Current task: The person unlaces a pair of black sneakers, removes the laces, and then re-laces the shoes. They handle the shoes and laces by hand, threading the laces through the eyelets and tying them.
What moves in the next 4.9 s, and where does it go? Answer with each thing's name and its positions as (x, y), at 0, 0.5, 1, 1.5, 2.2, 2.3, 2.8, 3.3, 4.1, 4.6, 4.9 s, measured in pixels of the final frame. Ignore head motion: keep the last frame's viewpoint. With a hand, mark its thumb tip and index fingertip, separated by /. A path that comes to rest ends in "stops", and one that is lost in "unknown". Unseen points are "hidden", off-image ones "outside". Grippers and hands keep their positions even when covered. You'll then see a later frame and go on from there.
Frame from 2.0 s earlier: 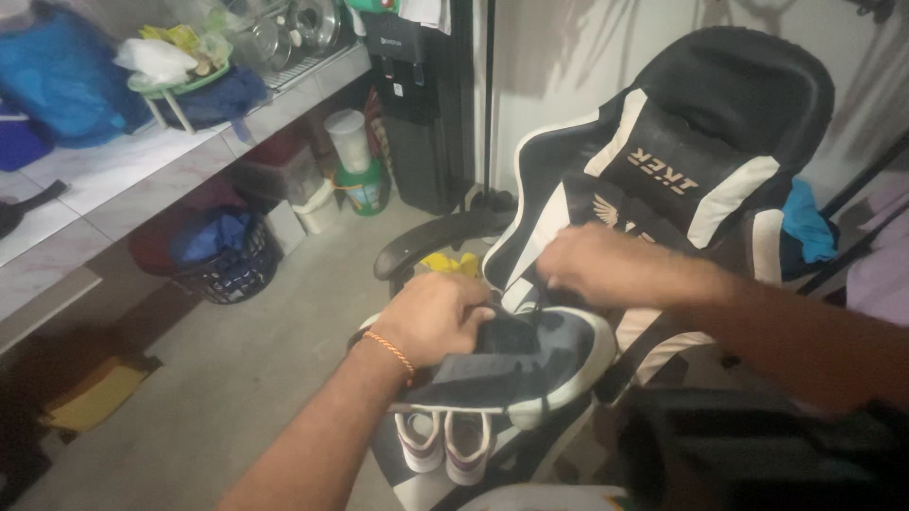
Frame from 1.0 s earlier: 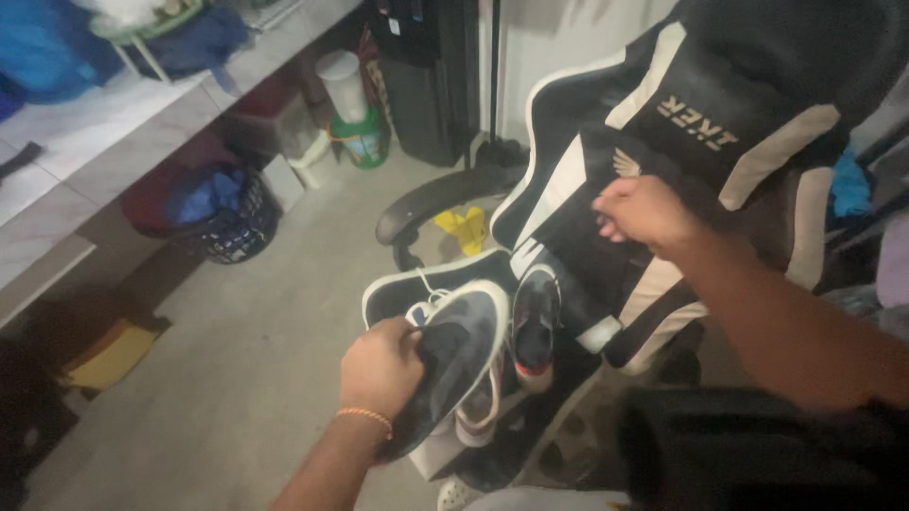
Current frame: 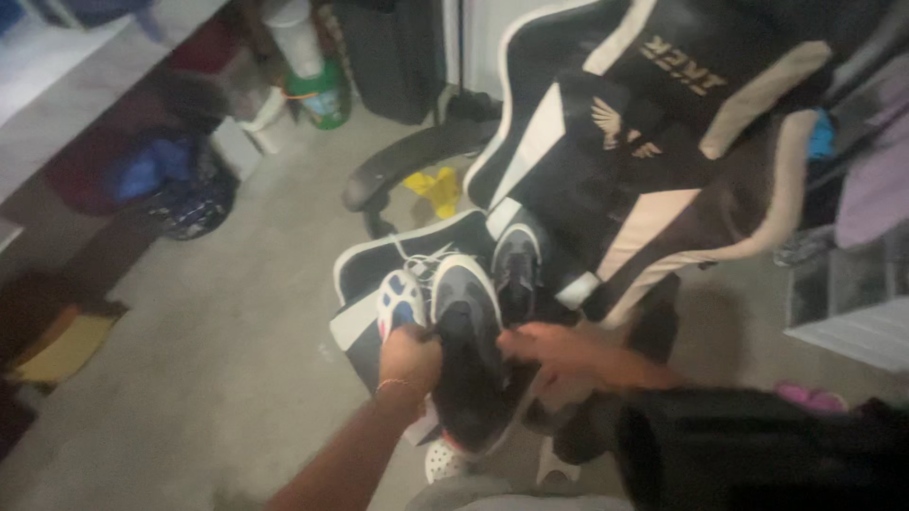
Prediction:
black sneaker with white sole: (470, 352) (549, 319) (585, 294) (582, 310) (570, 338) (589, 346) (606, 437) stops
black sneaker with white sole: (516, 273) (516, 273) (530, 286) (515, 277) (522, 287) (525, 286) (559, 269) (580, 265) (589, 239) (609, 323) (594, 354)
black shoelace: hidden hidden hidden (505, 266) (512, 271) (513, 277) (552, 263) (575, 251) (543, 247) (585, 278) (557, 311)
left hand: (434, 341)/(432, 334) (511, 310)/(513, 312) (536, 346)/(532, 334) (511, 338)/(502, 323) (528, 372)/(520, 342) (540, 383)/(524, 342) (573, 326)/(550, 336) (527, 259)/(558, 257) (516, 232)/(578, 230) (577, 323)/(566, 283) (575, 345)/(576, 308)
right hand: (512, 336)/(518, 342) (541, 343)/(566, 336) (595, 316)/(605, 305) (583, 327)/(592, 311) (555, 312)/(564, 306) (565, 289)/(560, 301) (539, 347)/(563, 308) (576, 319)/(586, 295) (549, 288)/(560, 276) (581, 259)/(563, 237) (562, 322)/(556, 303)

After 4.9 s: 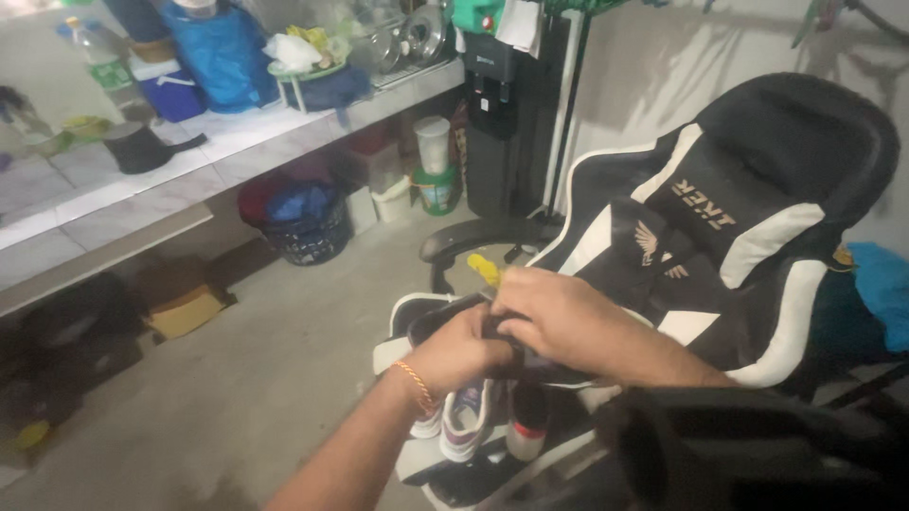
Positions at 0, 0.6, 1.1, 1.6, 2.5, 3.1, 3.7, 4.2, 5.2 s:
black sneaker with white sole: (511, 348) (474, 351) (488, 354) (502, 359) (475, 354) (478, 349) (481, 294) stops
black shoelace: (500, 321) (471, 326) (498, 320) (513, 336) (469, 327) (478, 313) (479, 276) (489, 264) (495, 273)
left hand: (512, 356)/(525, 335) (460, 347)/(475, 340) (470, 340)/(480, 337) (485, 341)/(499, 337) (452, 322)/(463, 323) (462, 322)/(454, 311) (458, 272)/(460, 270) (435, 261)/(441, 258) (443, 272)/(445, 269)
right hand: (502, 329)/(501, 315) (480, 313)/(467, 291) (503, 274)/(507, 271) (520, 316)/(526, 313) (468, 344)/(502, 343) (487, 312)/(493, 309) (480, 283)/(488, 277) (513, 277)/(496, 298) (566, 298)/(545, 282)

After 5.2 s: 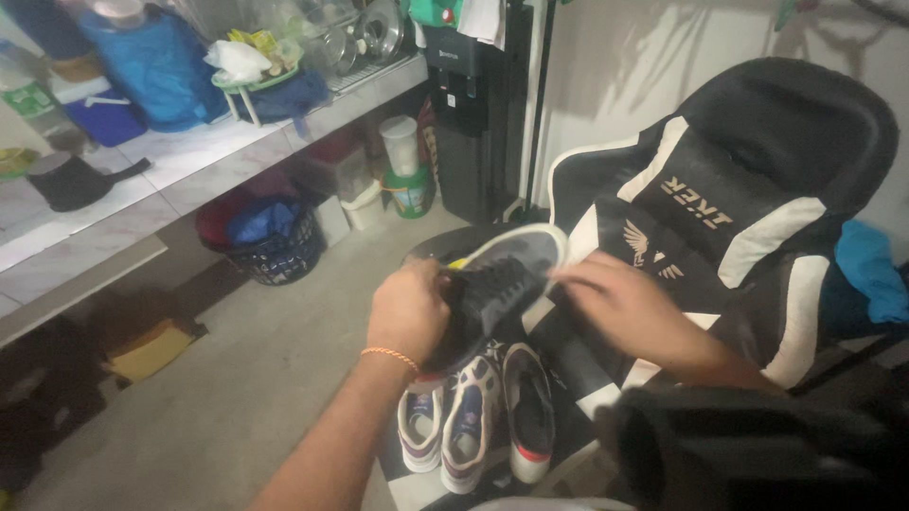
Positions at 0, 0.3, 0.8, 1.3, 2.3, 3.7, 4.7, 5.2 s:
black sneaker with white sole: (480, 298) (481, 338) (530, 334) (514, 357) (519, 357) (500, 345) (448, 314) (482, 335)
black shoelace: (494, 281) (483, 302) (518, 312) (499, 331) (526, 329) (490, 298) (481, 318) (476, 293)
left hand: (439, 285)/(440, 281) (459, 301)/(461, 294) (517, 354)/(487, 314) (475, 343)/(474, 329) (482, 346)/(487, 332) (471, 303)/(472, 293) (407, 304)/(408, 285) (452, 293)/(457, 286)
right hand: (572, 302)/(548, 286) (510, 327)/(504, 320) (521, 269)/(514, 281) (512, 326)/(507, 315) (550, 269)/(537, 265) (517, 295)/(515, 312) (590, 396)/(552, 395) (502, 310)/(486, 310)

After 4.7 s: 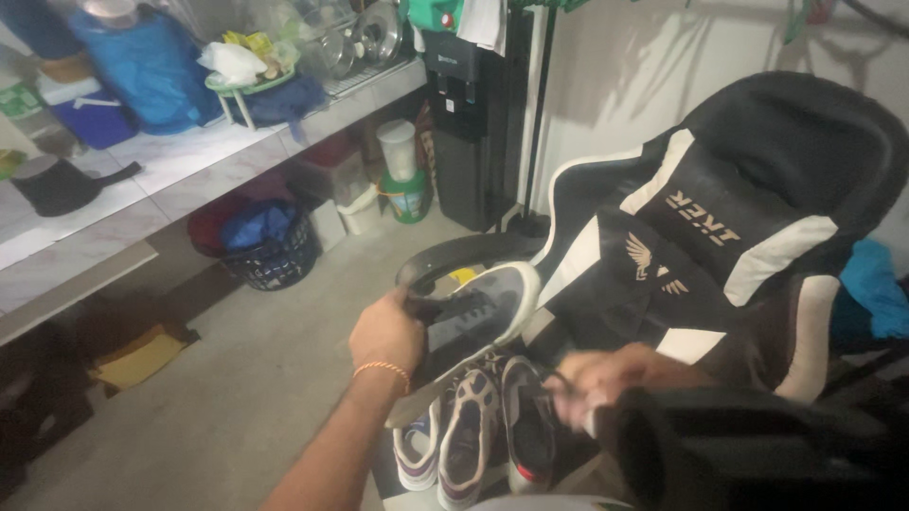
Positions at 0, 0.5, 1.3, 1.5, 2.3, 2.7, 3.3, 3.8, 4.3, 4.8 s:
black sneaker with white sole: (457, 326) (492, 349) (513, 366) (512, 376) (515, 366) (510, 366) (507, 364) (510, 363) (517, 362) (511, 346)
black shoelace: (490, 334) (485, 306) (505, 341) (509, 348) (519, 342) (498, 338) (494, 335) (505, 331) (515, 331) (498, 305)
left hand: (416, 318)/(417, 298) (461, 307)/(465, 299) (473, 338)/(481, 331) (474, 343)/(481, 329) (469, 336)/(478, 327) (474, 332)/(478, 320) (466, 328)/(473, 314) (474, 331)/(482, 316) (482, 324)/(489, 313) (487, 317)/(483, 308)
right hand: (603, 413)/(565, 411) (511, 324)/(495, 323) (503, 336)/(508, 330) (519, 348)/(509, 339) (535, 273)/(527, 270) (509, 351)/(512, 345) (527, 356)/(510, 348) (521, 321)/(526, 321) (536, 325)/(531, 318) (506, 306)/(515, 307)

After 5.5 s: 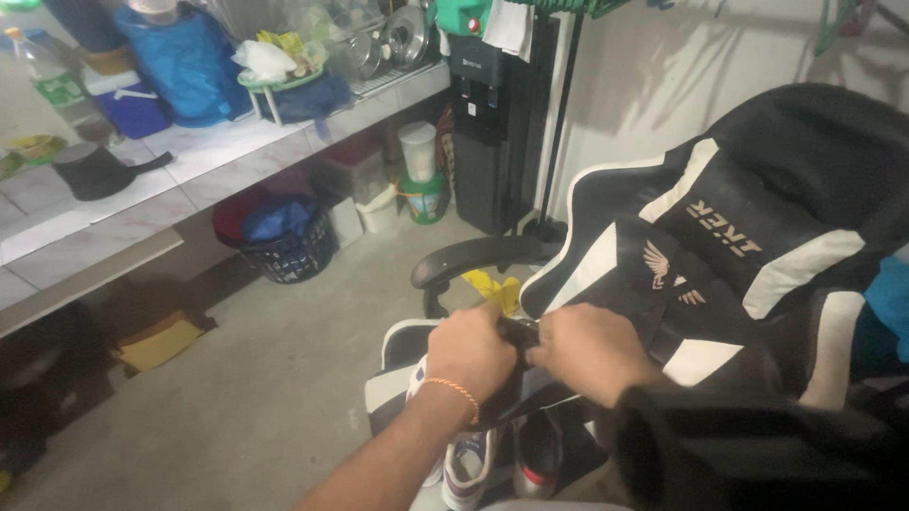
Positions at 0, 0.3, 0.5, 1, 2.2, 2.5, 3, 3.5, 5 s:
black sneaker with white sole: (518, 366) (509, 360) (511, 362) (494, 315) (504, 292) (522, 344) (531, 324) (530, 352) (525, 357)
black shoelace: (525, 335) (516, 333) (511, 331) (499, 303) (509, 282) (518, 301) (525, 310) (540, 324) (543, 328)
left hand: (502, 338)/(498, 327) (484, 331)/(480, 310) (487, 336)/(482, 317) (448, 287)/(449, 273) (452, 270)/(457, 260) (490, 299)/(499, 290) (521, 316)/(513, 307) (507, 321)/(499, 317) (506, 329)/(495, 326)
right hand: (533, 355)/(552, 351) (537, 357)/(539, 361) (534, 333)/(526, 346) (530, 353)/(510, 360) (570, 337)/(558, 319) (560, 356)/(541, 349) (539, 328)/(531, 317) (562, 290)/(555, 295) (607, 277)/(599, 281)

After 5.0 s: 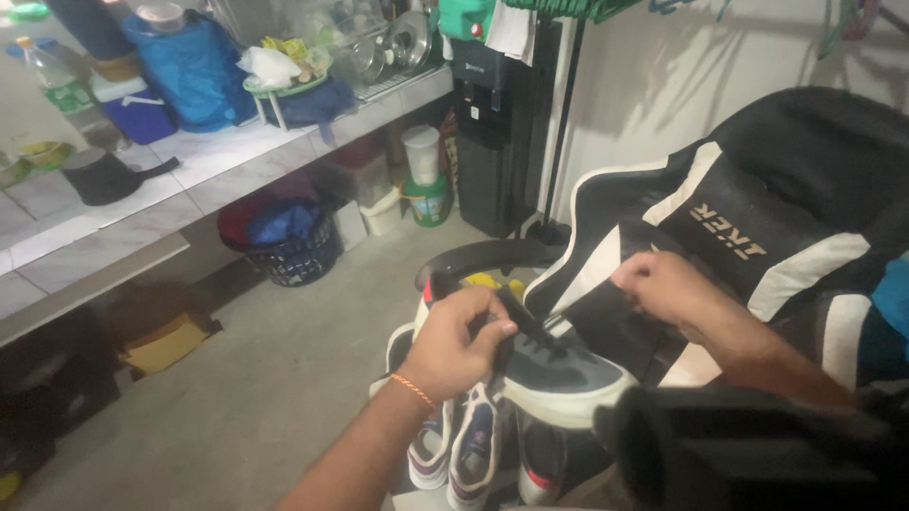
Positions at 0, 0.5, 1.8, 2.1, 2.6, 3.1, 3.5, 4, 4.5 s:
black sneaker with white sole: (528, 355) (538, 357) (516, 352) (512, 346) (496, 318) (473, 310) (497, 340) (474, 323) (496, 330)
black shoelace: (547, 326) (547, 329) (521, 320) (511, 297) (505, 287) (479, 282) (498, 291) (489, 299) (506, 307)
left hand: (509, 327)/(499, 324) (520, 330)/(511, 325) (510, 322)/(502, 282) (494, 304)/(495, 301) (474, 284)/(469, 278) (442, 279)/(434, 267) (486, 298)/(483, 290) (446, 291)/(443, 280) (469, 305)/(467, 295)
right hand: (611, 276)/(603, 280) (569, 299)/(569, 302) (534, 331)/(548, 323) (526, 309)/(533, 289) (542, 308)/(550, 288) (548, 329)/(552, 325) (511, 302)/(529, 298) (552, 337)/(564, 331) (551, 339)/(559, 329)

